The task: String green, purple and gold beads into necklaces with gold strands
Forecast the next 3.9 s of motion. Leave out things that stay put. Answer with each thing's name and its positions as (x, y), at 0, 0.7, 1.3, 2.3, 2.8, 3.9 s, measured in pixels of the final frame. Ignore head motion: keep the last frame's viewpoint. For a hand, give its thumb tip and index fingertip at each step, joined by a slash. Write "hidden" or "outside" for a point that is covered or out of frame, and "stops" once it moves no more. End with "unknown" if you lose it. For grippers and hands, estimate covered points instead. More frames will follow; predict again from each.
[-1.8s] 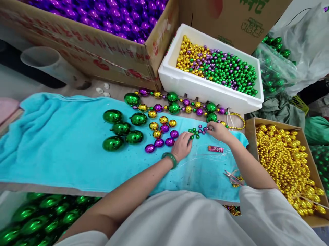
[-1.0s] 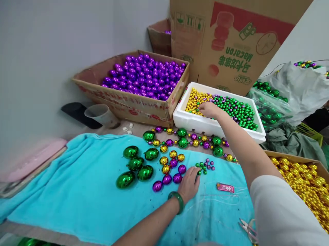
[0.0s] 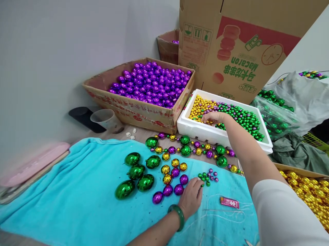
long needle with white thread: (220, 212) (220, 212) (220, 212) (220, 212) hidden (247, 221)
left hand: (201, 189)/(205, 185) (202, 188)/(206, 185) (200, 187)/(201, 178) (198, 187)/(201, 175) (202, 188)/(204, 176) outside/(187, 238)
right hand: (202, 122)/(204, 123) (206, 124)/(204, 124) (203, 169)/(198, 166) (203, 120)/(201, 119) (210, 169)/(207, 166) (245, 225)/(242, 222)

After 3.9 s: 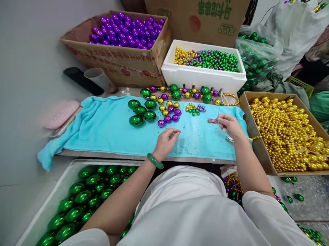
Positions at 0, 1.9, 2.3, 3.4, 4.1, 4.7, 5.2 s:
small green bead: hidden hidden hidden hidden (194, 112) (187, 106) (200, 117)
long needle with white thread: (218, 116) (212, 128) (212, 128) (221, 108) (215, 121) (204, 121) (204, 121)
left hand: (179, 133)/(180, 133) (200, 130)/(202, 127) (193, 110)/(194, 110) (200, 111)/(203, 108) (195, 114)/(196, 113) (186, 105)/(190, 104) (182, 108)/(184, 105)

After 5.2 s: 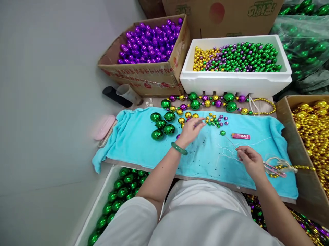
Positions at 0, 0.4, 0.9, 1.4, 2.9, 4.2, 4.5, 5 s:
medium purple bead: (192, 119) (194, 118) (197, 116) (200, 118) (227, 133) (224, 135) (225, 135) (222, 134)
small green bead: (223, 133) (231, 144) (225, 143) (226, 143) (232, 139) (231, 141) (231, 141) (228, 141)
small gold bead: hidden hidden hidden hidden (204, 117) (207, 116) (206, 116) (214, 123)
long needle with white thread: (228, 138) (224, 137) (218, 135) (217, 134) (222, 128) (220, 131) (220, 130) (218, 129)
left hand: (202, 123)/(204, 119) (193, 123)/(192, 119) (193, 113)/(196, 114) (199, 116)/(199, 116) (206, 120)/(208, 119) (206, 116)/(207, 112) (206, 116)/(206, 113) (215, 125)/(213, 115)
right hand: (238, 151)/(236, 151) (234, 148)/(232, 148) (229, 147)/(227, 148) (229, 147)/(227, 148) (234, 144)/(233, 145) (235, 145)/(233, 146) (235, 146)/(233, 147) (231, 144)/(230, 146)

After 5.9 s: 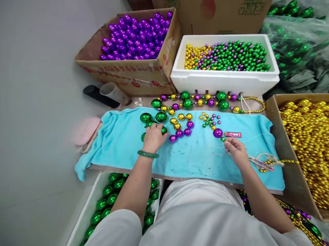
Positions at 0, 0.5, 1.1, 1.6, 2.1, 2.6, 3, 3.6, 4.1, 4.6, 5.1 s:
large green bead: (162, 131) (175, 123) (179, 127) (179, 126) (179, 126) (182, 126) (182, 126) (198, 134) (204, 138) (209, 155) (209, 155)
medium purple bead: (218, 133) (217, 136) (214, 140) (216, 140) (215, 141) (215, 140) (215, 140) (213, 140) (211, 140) stops
small green bead: (223, 139) (223, 143) (220, 147) (222, 146) (222, 147) (222, 146) (221, 146) (217, 145) (210, 147) (216, 145) (219, 143)
small gold bead: (214, 128) (211, 132) (206, 137) (208, 136) (207, 138) (207, 137) (206, 138) (207, 139) (207, 143) (207, 147) (207, 147)
long needle with white thread: (213, 128) (209, 131) (202, 135) (203, 134) (203, 137) (202, 135) (202, 136) (205, 139) (195, 132) (199, 130) (232, 137)
left hand: (169, 133)/(165, 125) (166, 118)/(176, 116) (173, 120)/(181, 119) (171, 119)/(181, 120) (171, 119)/(182, 120) (173, 120)/(182, 120) (171, 120)/(181, 119) (197, 145)/(195, 127) (194, 131)/(202, 132) (175, 112)/(184, 114) (220, 120)/(220, 120)
right hand: (225, 142)/(226, 143) (224, 146)/(225, 147) (223, 149)/(223, 151) (225, 149)/(225, 150) (225, 150)/(225, 151) (225, 149)/(225, 151) (225, 149)/(225, 151) (218, 147)/(218, 144) (219, 146)/(217, 140) (214, 141)/(212, 139) (233, 138)/(229, 135)

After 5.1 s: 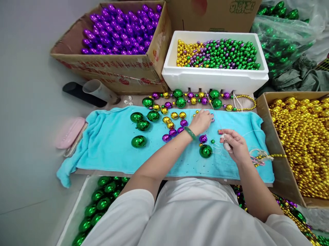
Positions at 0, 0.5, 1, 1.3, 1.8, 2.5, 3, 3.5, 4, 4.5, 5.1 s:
medium gold bead: (167, 120) (167, 120) (167, 120) (167, 120) (167, 120) (163, 120) (169, 119) (171, 120) (176, 122) (180, 121) (183, 122)
small purple bead: (212, 120) (209, 113) (185, 112) (183, 113) (183, 117) (209, 141) (204, 146) (204, 146) (204, 145) (206, 144) (208, 143)
long needle with white thread: (224, 135) (230, 128) (204, 136) (202, 133) (200, 133) (199, 131) (192, 134) (191, 134) (192, 134) (195, 133) (196, 133)
left hand: (212, 120)/(213, 120) (208, 113)/(209, 112) (184, 113)/(185, 110) (182, 114)/(182, 110) (186, 120)/(181, 109) (168, 121)/(167, 116) (168, 119)/(169, 113) (171, 120)/(172, 117) (177, 124)/(170, 112) (182, 123)/(176, 112) (186, 128)/(179, 111)
right hand: (225, 136)/(222, 134) (225, 141)/(225, 142) (212, 147)/(212, 150) (211, 147)/(211, 150) (210, 148)/(210, 151) (211, 146)/(210, 148) (206, 150)/(206, 151) (206, 150)/(206, 152) (206, 148)/(205, 150) (208, 147)/(208, 149) (210, 146)/(209, 148)

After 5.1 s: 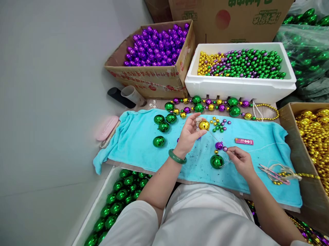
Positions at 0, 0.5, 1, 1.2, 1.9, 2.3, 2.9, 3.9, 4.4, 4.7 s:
medium purple bead: (180, 141) (180, 141) (180, 141) (180, 141) (180, 141) (180, 142) (181, 142) (174, 132) (173, 133) (182, 136)
medium gold bead: (204, 126) (217, 133) (232, 138) (230, 140) (223, 142) (220, 145) (207, 143) (200, 150) (202, 150) (204, 149)
small purple bead: (225, 149) (226, 147) (236, 145) (234, 147) (229, 149) (227, 151) (214, 148) (210, 154) (211, 154) (213, 153)
small green bead: hidden hidden hidden (211, 123) (203, 120) (201, 123) (204, 136) (197, 144) (199, 144) (200, 143)
long needle with white thread: (214, 137) (215, 131) (228, 131) (225, 132) (216, 134) (214, 137) (200, 132) (193, 140) (194, 141) (196, 140)
left hand: (206, 131)/(200, 115) (213, 135)/(212, 121) (217, 132)/(218, 130) (210, 123)/(213, 121) (200, 120)/(203, 118) (200, 124)/(201, 120) (186, 143)/(183, 136) (173, 129)/(176, 127) (176, 132)/(175, 126) (187, 138)/(183, 126)
right hand: (227, 152)/(226, 154) (229, 150)/(228, 152) (238, 149)/(237, 151) (236, 151)/(235, 153) (231, 153)/(230, 155) (229, 154)/(228, 156) (215, 153)/(215, 153) (212, 158)/(213, 160) (214, 158)/(214, 160) (215, 157)/(215, 158)

